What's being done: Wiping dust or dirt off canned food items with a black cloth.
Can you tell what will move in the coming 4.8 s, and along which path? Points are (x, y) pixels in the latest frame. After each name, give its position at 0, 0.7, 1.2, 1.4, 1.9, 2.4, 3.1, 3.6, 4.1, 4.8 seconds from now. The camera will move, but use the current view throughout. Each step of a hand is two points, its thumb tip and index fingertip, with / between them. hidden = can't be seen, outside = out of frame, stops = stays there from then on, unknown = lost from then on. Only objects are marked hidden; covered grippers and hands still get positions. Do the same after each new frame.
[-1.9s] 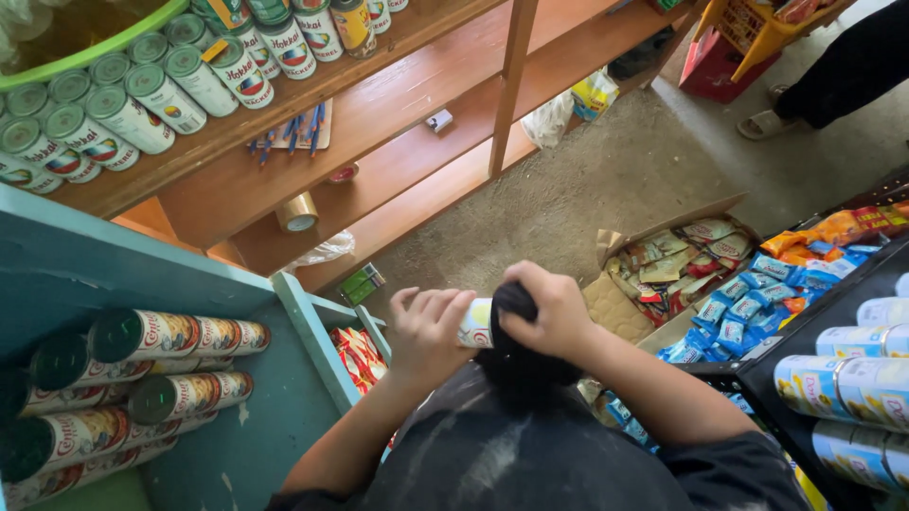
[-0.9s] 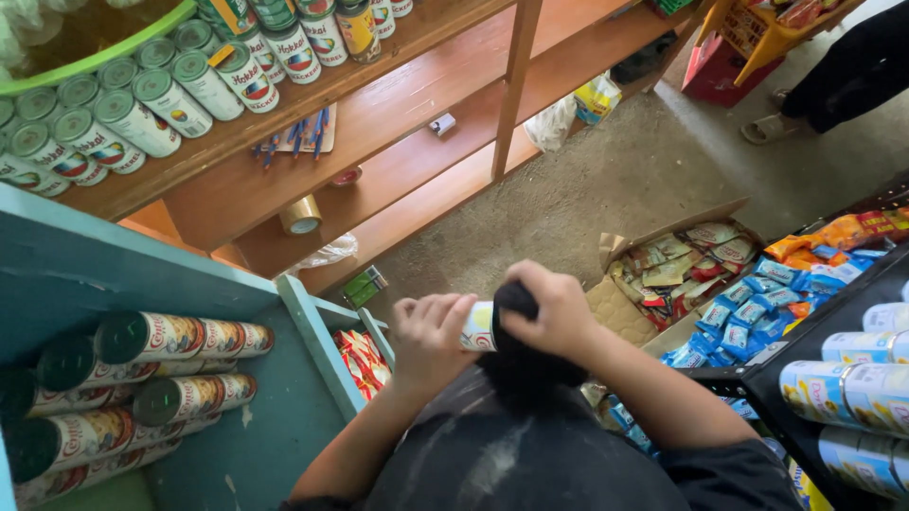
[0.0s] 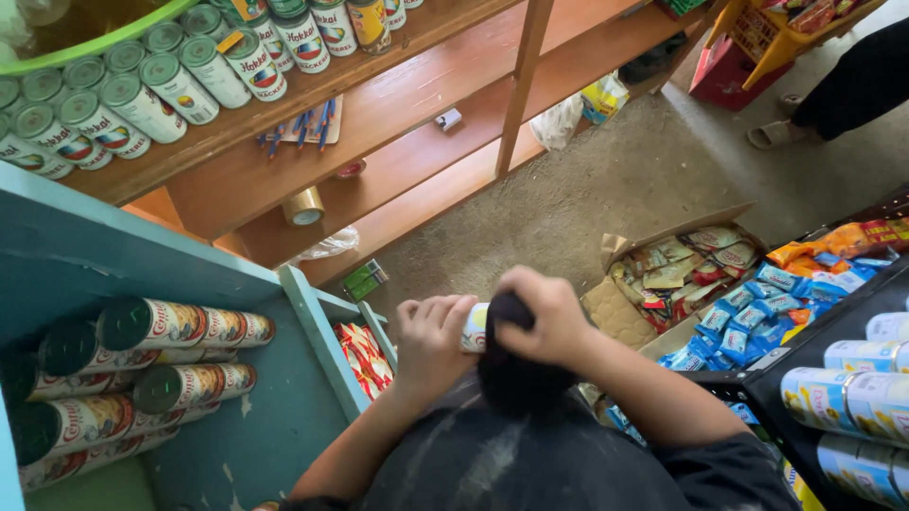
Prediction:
black cloth: (517, 352) (517, 347) (519, 357) (512, 355) (528, 332) (513, 351) (514, 361) (521, 336) (514, 357) (518, 356)
right hand: (496, 335)/(495, 294) (494, 329)/(499, 293) (498, 336)/(500, 299) (495, 343)/(495, 304) (503, 312)/(506, 278) (496, 341)/(498, 302) (495, 348)/(495, 307) (503, 322)/(508, 285) (494, 342)/(495, 304) (495, 332)/(498, 294)

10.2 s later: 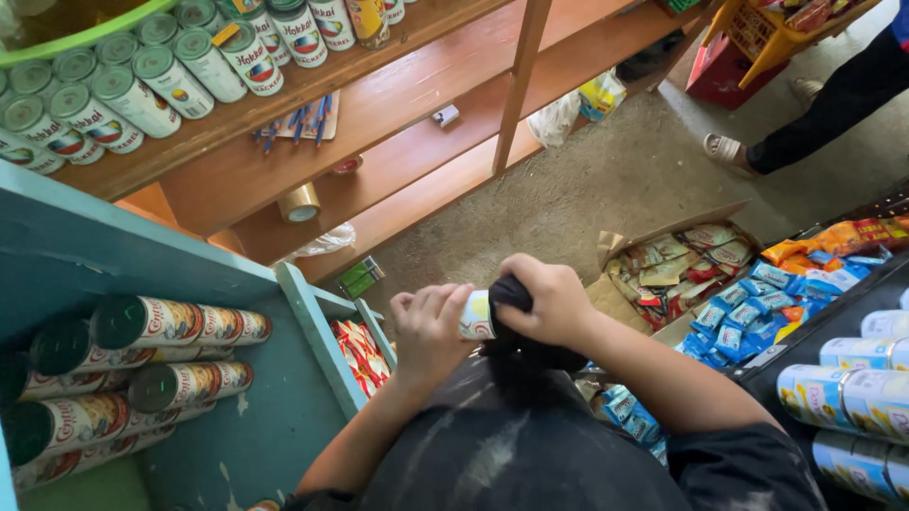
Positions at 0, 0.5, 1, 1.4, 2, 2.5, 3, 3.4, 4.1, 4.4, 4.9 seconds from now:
black cloth: (523, 329) (509, 334) (519, 334) (523, 326) (520, 347) (512, 329) (514, 352) (519, 321) (520, 323) (521, 344) (517, 338)
right hand: (497, 320)/(499, 280) (494, 332)/(492, 291) (495, 325)/(495, 284) (498, 314)/(501, 274) (495, 326)/(495, 286) (493, 325)/(494, 285) (492, 339)/(491, 298) (494, 311)/(499, 274) (497, 318)/(499, 279) stops

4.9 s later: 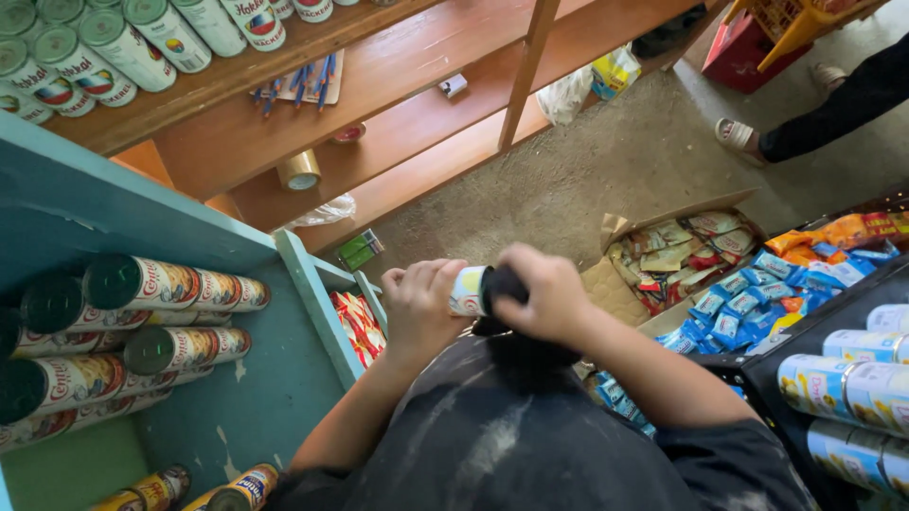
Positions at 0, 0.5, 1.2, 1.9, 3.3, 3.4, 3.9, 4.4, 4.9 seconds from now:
small white-labeled food can: (464, 291) (472, 303) (463, 300) (465, 299) (472, 309) (462, 298) (471, 316) (471, 308) (460, 305)
left hand: (478, 305)/(469, 262) (480, 323)/(474, 274) (480, 315)/(465, 272) (480, 315)/(468, 273) (482, 324)/(471, 278) (480, 318)/(465, 272) (480, 337)/(477, 282) (484, 326)/(475, 280) (477, 318)/(464, 275)
right hand: (497, 307)/(500, 267) (496, 308)/(497, 269) (492, 309)/(497, 270) (494, 319)/(496, 278) (488, 300)/(491, 264) (489, 307)/(490, 268) (495, 316)/(494, 274) (495, 337)/(495, 293) (493, 315)/(496, 275)

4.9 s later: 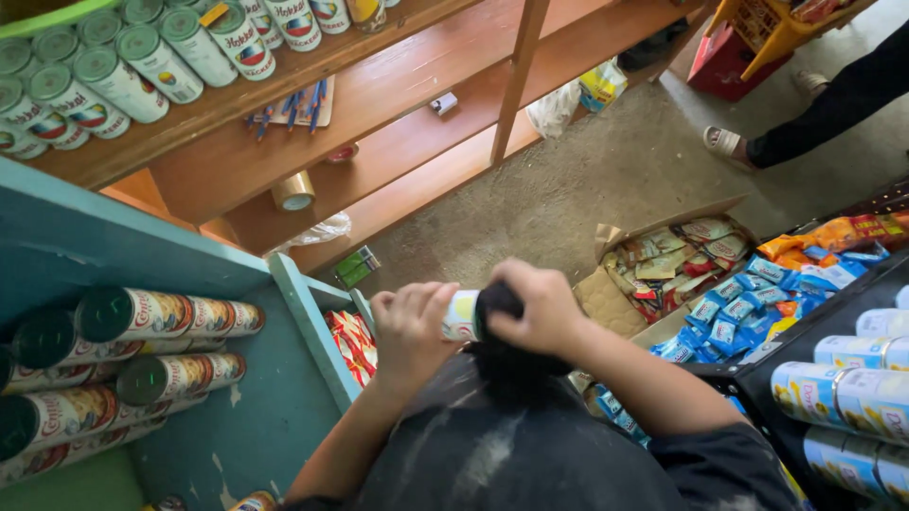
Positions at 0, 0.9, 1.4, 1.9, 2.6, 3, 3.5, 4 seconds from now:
small white-labeled food can: (456, 315) (464, 329) (466, 330) (497, 365) (489, 368) (480, 385) (502, 373) (521, 338)
black cloth: (511, 334) (513, 344) (522, 320) (553, 339) (551, 364) (558, 362) (555, 367) (581, 322)
left hand: (473, 328)/(460, 285) (478, 341)/(470, 299) (478, 360)/(487, 304) (501, 391)/(516, 334) (498, 394)/(512, 343) (495, 436)/(507, 368) (507, 391)/(522, 342) (521, 359)/(539, 310)
right hand: (489, 325)/(492, 286) (484, 327)/(494, 289) (487, 359)/(500, 315) (520, 365)/(539, 329) (514, 399)/(532, 359) (516, 399)/(537, 361) (526, 392)/(543, 356) (548, 348)/(561, 310)

